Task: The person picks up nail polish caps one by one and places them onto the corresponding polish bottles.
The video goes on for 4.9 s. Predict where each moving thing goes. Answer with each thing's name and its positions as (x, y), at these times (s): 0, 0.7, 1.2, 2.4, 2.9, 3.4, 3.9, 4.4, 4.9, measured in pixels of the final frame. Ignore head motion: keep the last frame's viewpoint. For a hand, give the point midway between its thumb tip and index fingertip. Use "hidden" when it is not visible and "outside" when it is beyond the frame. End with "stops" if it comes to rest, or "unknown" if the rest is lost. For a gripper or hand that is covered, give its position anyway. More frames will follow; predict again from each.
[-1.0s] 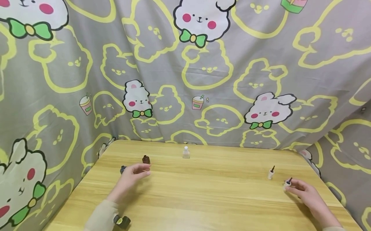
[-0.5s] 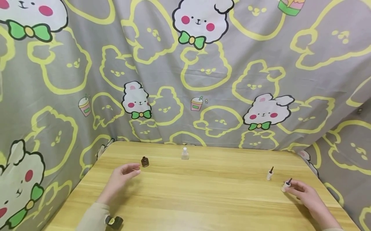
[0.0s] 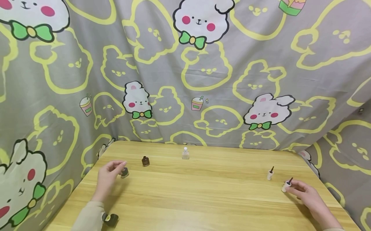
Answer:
dark blue nail polish bottle: (125, 173) (125, 173) (124, 171) (134, 170) (143, 167) (152, 166) (159, 165) (169, 163) (178, 161)
white cap with dark blue brush: (287, 185) (290, 183) (291, 181) (284, 177) (279, 175) (271, 174) (265, 173) (257, 172) (250, 166)
left hand: (124, 164) (121, 166) (123, 172) (133, 171) (143, 169) (152, 168) (161, 167) (170, 165) (180, 163)
right hand: (287, 188) (290, 186) (291, 184) (286, 179) (281, 177) (272, 176) (266, 175) (258, 173) (249, 168)

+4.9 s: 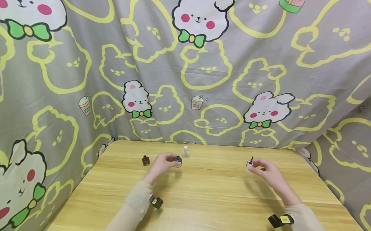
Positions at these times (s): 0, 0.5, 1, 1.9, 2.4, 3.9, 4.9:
dark blue nail polish bottle: (179, 160) (187, 160) (194, 159) (203, 162) (207, 165) (209, 168) (212, 173)
white cap with dark blue brush: (250, 164) (243, 161) (234, 160) (228, 164) (228, 164) (226, 166) (222, 169)
left hand: (180, 162) (189, 161) (196, 160) (206, 164) (209, 167) (213, 170) (217, 175)
right hand: (250, 166) (243, 163) (233, 162) (227, 165) (227, 165) (225, 168) (221, 169)

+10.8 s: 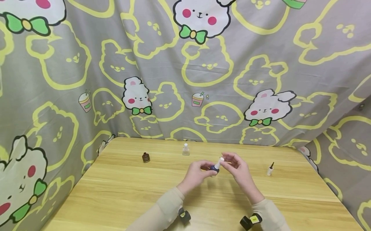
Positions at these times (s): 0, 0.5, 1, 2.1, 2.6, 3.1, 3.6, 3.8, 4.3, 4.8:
dark blue nail polish bottle: (214, 169) (215, 170) (215, 170) (215, 170) (216, 170) (216, 170) (216, 171) (216, 170) (215, 167) (213, 161)
white cap with dark blue brush: (220, 163) (220, 163) (220, 165) (221, 163) (220, 165) (221, 167) (221, 167) (221, 167) (221, 162) (219, 156)
left hand: (218, 170) (218, 170) (217, 171) (218, 171) (218, 172) (219, 173) (219, 174) (219, 173) (218, 169) (215, 162)
right hand: (223, 159) (222, 159) (222, 162) (223, 159) (222, 162) (224, 164) (224, 164) (224, 164) (227, 160) (240, 153)

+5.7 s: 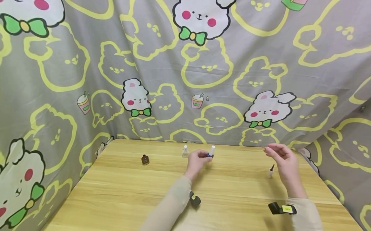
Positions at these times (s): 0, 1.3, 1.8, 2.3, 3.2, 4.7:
left hand: (211, 157) (208, 156) (208, 155) (207, 155) (206, 156) (199, 158)
right hand: (269, 148) (291, 162) (284, 168) (279, 170) (272, 173) (271, 174)

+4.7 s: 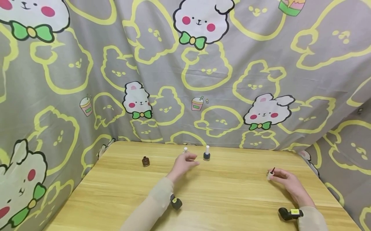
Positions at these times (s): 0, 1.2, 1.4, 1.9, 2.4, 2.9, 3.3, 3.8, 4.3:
white cap with dark red brush: (271, 175) (270, 168) (269, 167) (266, 164) (260, 164) (254, 164) (249, 166) (244, 168) (240, 170)
left hand: (199, 160) (180, 153) (175, 153) (165, 155) (155, 155) (144, 157) (143, 159) stops
right hand: (270, 175) (270, 170) (270, 168) (266, 166) (261, 165) (254, 165) (249, 167) (243, 170) (240, 172)

